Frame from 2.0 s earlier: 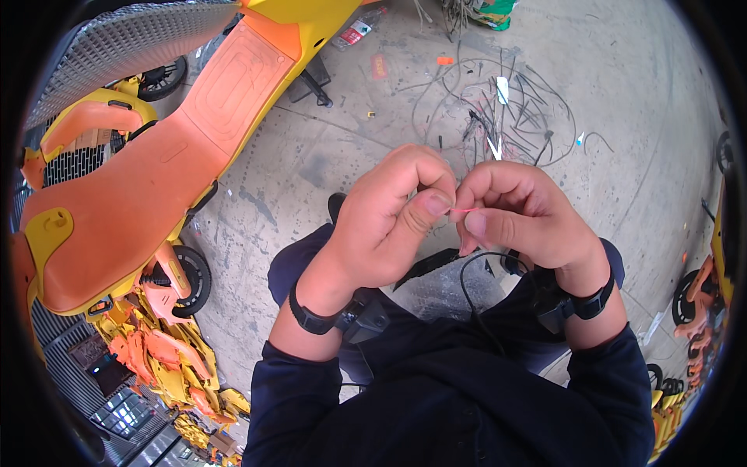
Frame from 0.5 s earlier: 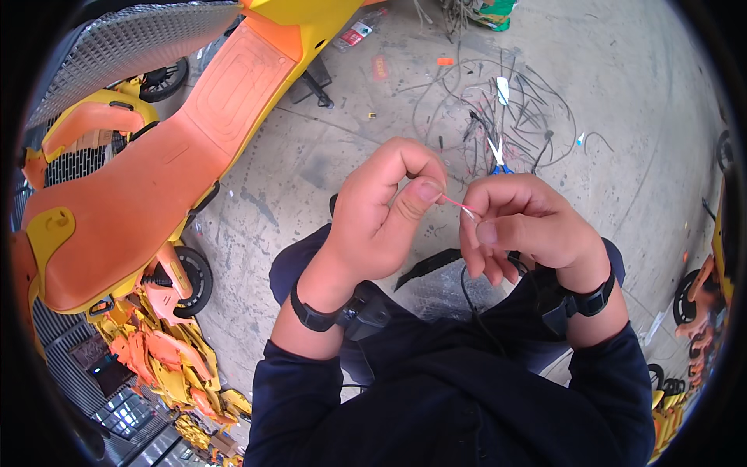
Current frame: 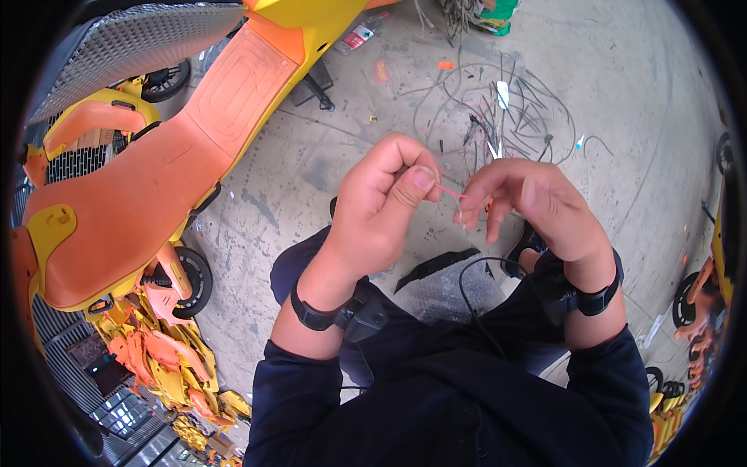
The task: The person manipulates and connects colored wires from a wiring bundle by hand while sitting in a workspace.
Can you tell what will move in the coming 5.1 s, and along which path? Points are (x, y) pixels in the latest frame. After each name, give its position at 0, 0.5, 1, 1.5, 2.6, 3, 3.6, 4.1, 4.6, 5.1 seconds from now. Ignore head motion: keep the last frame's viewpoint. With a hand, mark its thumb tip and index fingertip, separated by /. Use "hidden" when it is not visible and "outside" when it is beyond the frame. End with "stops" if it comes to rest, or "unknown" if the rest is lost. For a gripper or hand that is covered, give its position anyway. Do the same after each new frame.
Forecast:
thin red wire with stripped end: (453, 193) (465, 189) (469, 188) (463, 201) (477, 199) (480, 186) (484, 184) (466, 175) stops
left hand: (431, 167)/(430, 178) (443, 172)/(434, 150) (463, 193)/(461, 169) (455, 192)/(454, 194) (441, 180)/(455, 188) (436, 171)/(460, 176) (450, 179)/(461, 169) (433, 175)/(449, 158) (452, 186)/(453, 181) (442, 184)/(449, 171)
right hand: (493, 205)/(469, 201) (466, 209)/(454, 203) (473, 200)/(468, 190) (474, 219)/(464, 218) (493, 230)/(484, 228) (501, 217)/(489, 214) (511, 209)/(491, 207) (484, 180)/(479, 172) (481, 181)/(487, 176) (473, 198)/(470, 209)

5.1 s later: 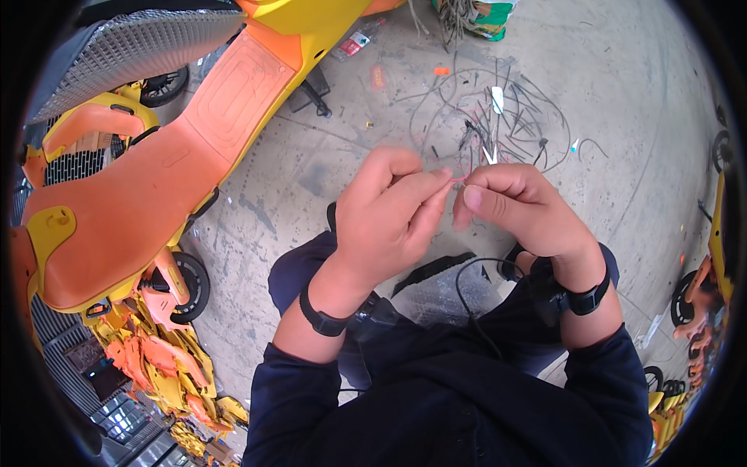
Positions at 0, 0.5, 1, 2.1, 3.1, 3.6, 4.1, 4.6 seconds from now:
thin red wire with stripped end: (459, 181) (461, 182) (464, 188) (451, 199) (456, 192) (463, 182) (499, 176) (477, 180)
left hand: (437, 187)/(443, 174) (447, 181)/(447, 156) (459, 195)/(456, 169) (444, 185)/(450, 190) (416, 161)/(446, 182) (402, 148)/(438, 169) (436, 169)/(443, 146) (443, 188)/(459, 170)
right hand: (467, 201)/(465, 212) (468, 199)/(451, 203) (468, 203)/(454, 198) (468, 216)/(466, 220) (480, 216)/(475, 225) (490, 205)/(480, 224) (516, 191)/(500, 212) (489, 180)/(467, 207)

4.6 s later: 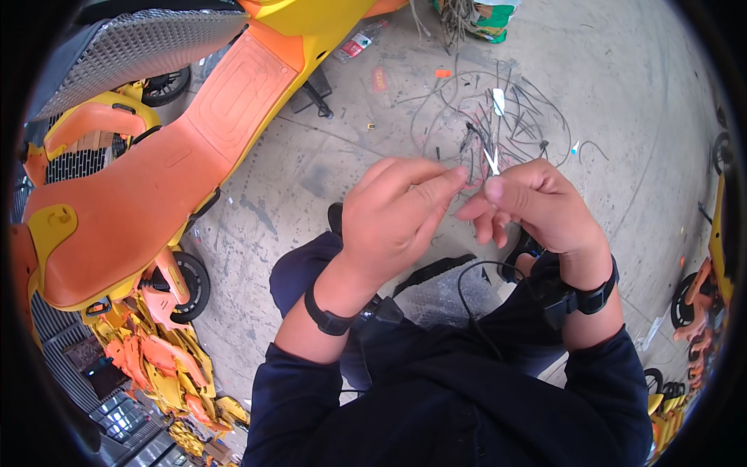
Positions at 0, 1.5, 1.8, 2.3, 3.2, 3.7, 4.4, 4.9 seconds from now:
thin red wire with stripped end: (479, 182) (477, 190) (475, 193) (470, 181) (462, 185) (460, 191) (454, 187) (460, 181)
left hand: (445, 189)/(460, 172) (419, 158)/(436, 162) (435, 165)/(440, 134) (452, 190)/(452, 181) (447, 184)/(441, 184) (450, 189)/(444, 189) (444, 183)/(440, 184) (446, 182)/(443, 183)
right hand: (490, 182)/(468, 209) (482, 212)/(473, 214) (484, 217)/(470, 215) (494, 193)/(481, 195) (476, 192)/(470, 188) (474, 204)/(462, 200) (468, 202)/(457, 207) (473, 186)/(460, 185)

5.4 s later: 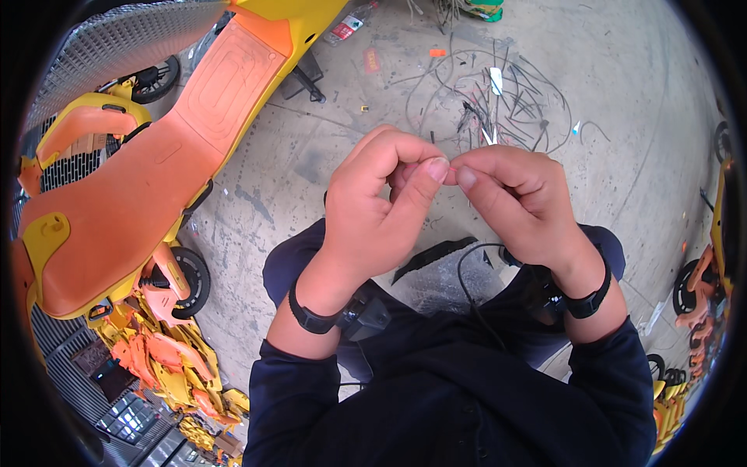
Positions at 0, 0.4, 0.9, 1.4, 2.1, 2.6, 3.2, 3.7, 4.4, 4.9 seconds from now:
thin red wire with stripped end: (452, 166) (450, 174) (459, 190) (462, 193) (460, 155) (456, 163) (458, 157) (454, 160) (457, 161) (453, 173)
left hand: (438, 166)/(434, 167) (435, 173)/(433, 179) (447, 190)/(441, 186) (450, 183)/(453, 172) (440, 175)/(449, 155) (429, 178)/(442, 170) (438, 173)/(452, 157) (431, 179)/(442, 168) (438, 178)/(451, 164) (436, 183)/(444, 173)
right hand: (468, 180)/(452, 175) (464, 181)/(444, 187) (470, 198)/(453, 214) (478, 203)/(458, 213) (471, 181)/(462, 164) (465, 190)/(462, 181) (471, 176)/(465, 171) (465, 185)/(460, 179) (474, 181)/(468, 186) (467, 191)/(462, 195)

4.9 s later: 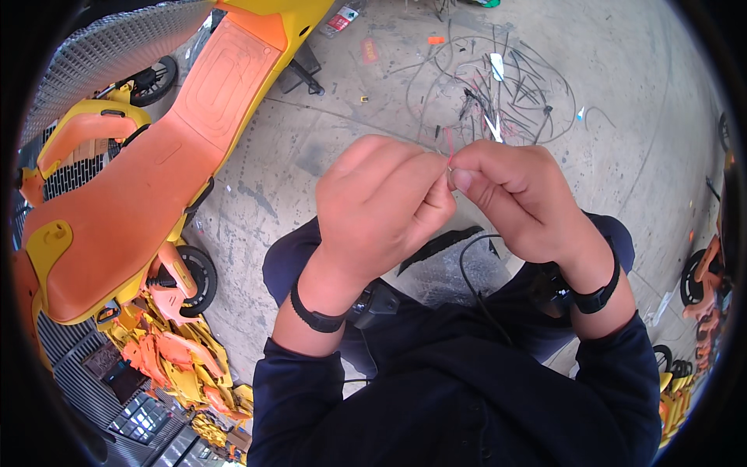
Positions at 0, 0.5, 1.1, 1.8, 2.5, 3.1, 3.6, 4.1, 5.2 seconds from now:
thin red wire with stripped end: (449, 161) (459, 157) (454, 146) (443, 161) (453, 146) (456, 151) (445, 163) (470, 140) (452, 164)
left hand: (432, 172)/(440, 162) (401, 154)/(398, 140) (439, 174)/(442, 154) (425, 164)/(431, 156) (439, 168)/(444, 148) (439, 170)/(446, 154) (426, 169)/(432, 161) (403, 149)/(406, 140) (427, 162)/(423, 157)
right hand: (464, 179)/(460, 183) (477, 178)/(466, 192) (462, 167)/(456, 172) (464, 167)/(455, 160) (476, 157)/(467, 164) (470, 170)/(465, 176) (464, 175)/(457, 182) (493, 158)/(478, 167) (477, 181)/(465, 176)

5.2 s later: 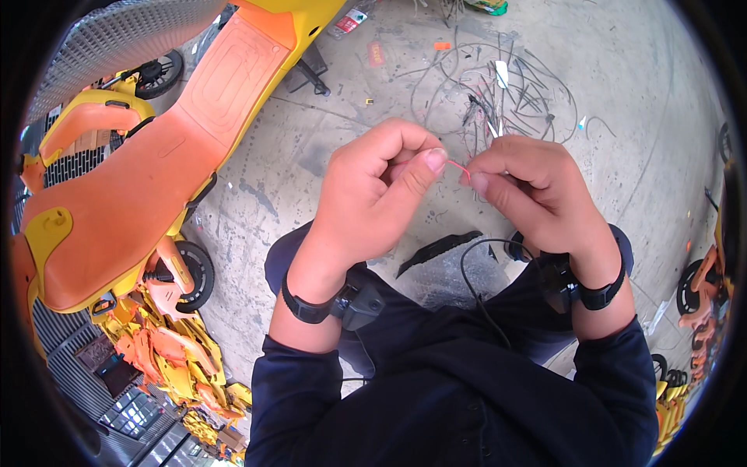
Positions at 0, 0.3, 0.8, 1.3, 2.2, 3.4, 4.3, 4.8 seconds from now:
thin red wire with stripped end: (460, 166) (483, 157) (465, 159) (470, 194) (474, 219) (473, 182) (473, 189) (481, 172)
left hand: (436, 163)/(433, 157) (451, 159)/(440, 131) (461, 166)/(453, 159) (466, 195)/(456, 203) (441, 196)/(431, 241) (464, 191)/(456, 195) (435, 169)/(442, 211) (442, 161)/(455, 195)
right hand: (483, 183)/(472, 178) (489, 174)/(476, 174) (479, 168)/(471, 166) (490, 194)/(476, 208) (518, 210)/(492, 230) (476, 192)/(479, 207) (520, 160)/(502, 203) (526, 152)/(506, 189)

